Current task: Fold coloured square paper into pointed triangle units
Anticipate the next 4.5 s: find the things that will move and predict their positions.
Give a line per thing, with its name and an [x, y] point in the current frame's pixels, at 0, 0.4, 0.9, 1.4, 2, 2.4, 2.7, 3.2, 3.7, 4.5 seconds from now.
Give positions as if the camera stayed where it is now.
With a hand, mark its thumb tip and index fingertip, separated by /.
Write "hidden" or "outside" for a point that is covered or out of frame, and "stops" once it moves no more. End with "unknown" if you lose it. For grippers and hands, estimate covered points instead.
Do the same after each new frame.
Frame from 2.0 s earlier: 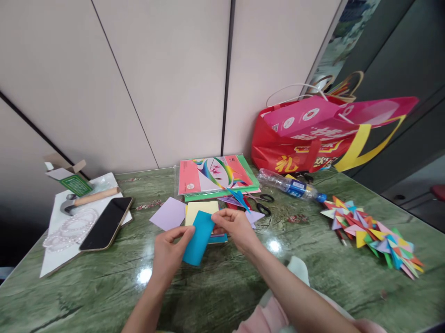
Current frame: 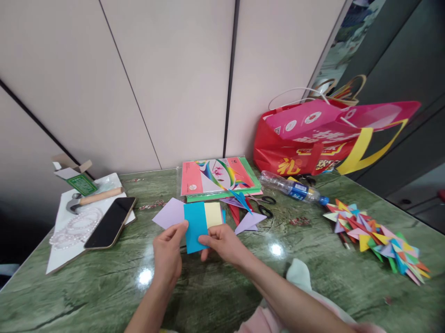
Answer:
blue square paper: [196, 228] [200, 229] [202, 249] [195, 244] [195, 247] [199, 251] [201, 250] [207, 236] [206, 238] [196, 245]
left hand: [189, 223]/[190, 225] [194, 225]/[194, 225] [201, 231]/[198, 225] [192, 227]/[189, 230] [198, 229]/[193, 226] [198, 231]/[193, 229] [195, 234]/[191, 231] [188, 223]/[190, 218] [194, 230]/[190, 221] [192, 226]/[188, 221]
right hand: [196, 238]/[203, 254] [204, 223]/[210, 234] [203, 235]/[202, 241] [209, 236]/[205, 242] [201, 235]/[201, 236] [199, 239]/[200, 236] [202, 240]/[201, 238] [211, 225]/[209, 225] [215, 217]/[215, 199] [199, 245]/[204, 227]

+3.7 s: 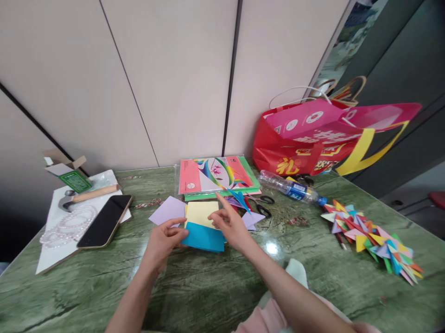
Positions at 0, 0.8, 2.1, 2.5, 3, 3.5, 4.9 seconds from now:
blue square paper: [204, 238] [194, 245] [204, 220] [203, 222] [206, 234] [204, 236] [203, 242]
left hand: [192, 230]/[188, 220] [190, 225]/[186, 220] [195, 224]/[196, 233] [202, 231]/[207, 224] [202, 231]/[203, 228] [199, 231]/[196, 230] [200, 234]/[194, 232]
right hand: [213, 216]/[213, 198] [197, 244]/[202, 227] [197, 243]/[194, 245] [201, 233]/[203, 227] [202, 235]/[214, 203] [208, 228]/[211, 222] [200, 243]/[207, 208]

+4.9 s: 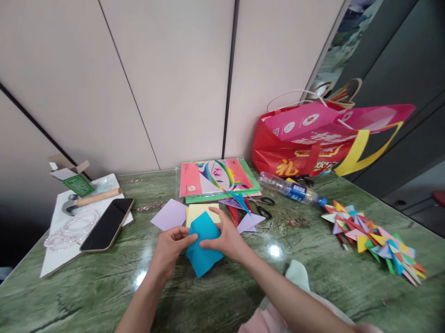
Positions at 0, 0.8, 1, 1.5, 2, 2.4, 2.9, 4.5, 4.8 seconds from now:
left hand: [201, 235]/[195, 234] [200, 235]/[200, 232] [200, 236]/[200, 233] [199, 235]/[199, 235] [200, 235]/[199, 235] [198, 233]/[195, 236] [202, 235]/[199, 243] unknown
right hand: [202, 245]/[208, 211] [203, 246]/[206, 240] [203, 247]/[205, 240] [203, 248]/[205, 240] [204, 249]/[208, 242] [203, 250]/[207, 244] [202, 248]/[203, 240] [207, 228]/[206, 226] [208, 226]/[208, 223]

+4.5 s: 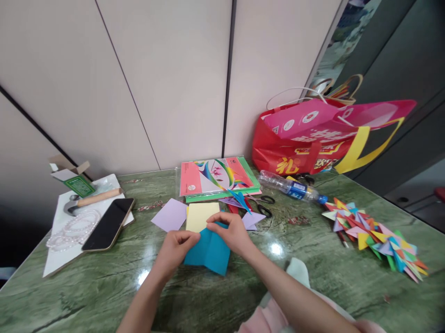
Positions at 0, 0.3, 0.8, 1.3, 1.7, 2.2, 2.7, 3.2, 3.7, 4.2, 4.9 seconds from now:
blue square paper: [209, 250] [207, 251] [207, 262] [204, 252] stops
right hand: [207, 227]/[206, 226] [207, 225]/[208, 222] [203, 235]/[202, 229] [208, 227]/[206, 223] [201, 234]/[199, 231] [203, 236]/[202, 230] stops

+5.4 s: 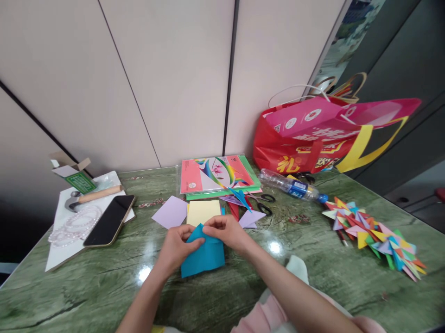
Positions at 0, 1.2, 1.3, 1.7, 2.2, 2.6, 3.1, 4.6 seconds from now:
blue square paper: [204, 252] [208, 256] [209, 256] [208, 258] [208, 256] [206, 253] [205, 251] [198, 243]
left hand: [207, 239]/[203, 238] [211, 242]/[206, 241] [213, 241]/[208, 241] [212, 239]/[209, 243] [212, 240]/[207, 244] [209, 237]/[206, 239] [210, 237]/[207, 240] [192, 220]/[193, 226]

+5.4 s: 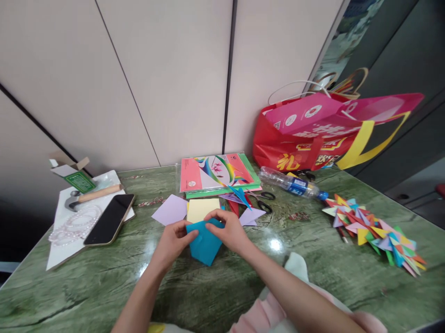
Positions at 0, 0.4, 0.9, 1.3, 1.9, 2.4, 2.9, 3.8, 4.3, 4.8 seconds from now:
blue square paper: [206, 240] [206, 229] [202, 213] [204, 209] [204, 206] [206, 207] stops
left hand: [202, 231]/[199, 231] [198, 225]/[196, 223] [192, 227]/[193, 219] [195, 228]/[194, 218] [192, 224]/[192, 219] [193, 223]/[194, 214] [193, 223]/[194, 215] [192, 223]/[195, 214] [196, 227]/[193, 206] [194, 227]/[194, 214]

